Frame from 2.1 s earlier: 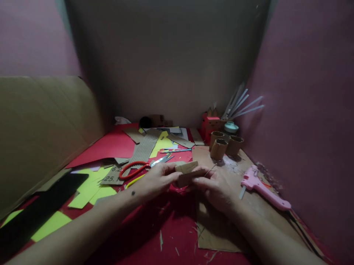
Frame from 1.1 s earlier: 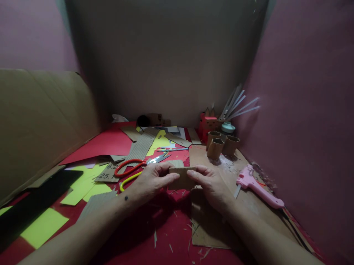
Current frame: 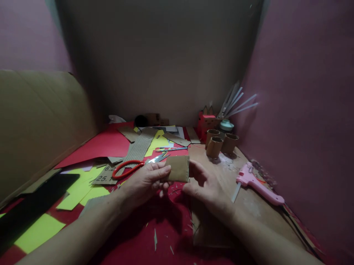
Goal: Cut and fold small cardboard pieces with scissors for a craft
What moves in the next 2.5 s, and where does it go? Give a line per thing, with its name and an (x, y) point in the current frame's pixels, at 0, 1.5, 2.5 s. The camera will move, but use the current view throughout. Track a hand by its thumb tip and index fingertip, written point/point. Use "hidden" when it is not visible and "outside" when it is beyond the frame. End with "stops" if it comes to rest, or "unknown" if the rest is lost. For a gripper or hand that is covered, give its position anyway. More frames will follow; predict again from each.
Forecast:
small brown cardboard piece: (178, 169) (179, 177) (187, 183)
left hand: (175, 168)/(175, 173) (176, 169)/(170, 176) (185, 181)/(177, 187)
right hand: (181, 185)/(179, 164) (183, 177)/(177, 188) (184, 175)/(183, 176)

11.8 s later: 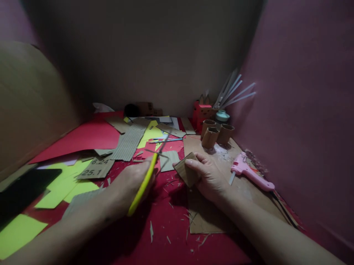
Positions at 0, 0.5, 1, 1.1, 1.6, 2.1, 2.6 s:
red and yellow handled scissors: (152, 166) (149, 151) (160, 158) (159, 158) (156, 157) stops
small brown cardboard piece: (187, 170) (186, 169) (182, 179) (182, 179) (179, 175) (178, 170) (183, 172)
left hand: (158, 176)/(157, 178) (171, 165)/(165, 146) (177, 178)/(175, 155) (177, 176)/(174, 154) (175, 175)/(169, 153) (172, 173)/(168, 156) (177, 175)/(171, 156)
right hand: (186, 161)/(188, 163) (187, 160)/(189, 158) (180, 171)/(177, 167) (180, 171)/(178, 168) (182, 169)/(184, 166) (182, 171)/(184, 164) (180, 171)/(177, 167)

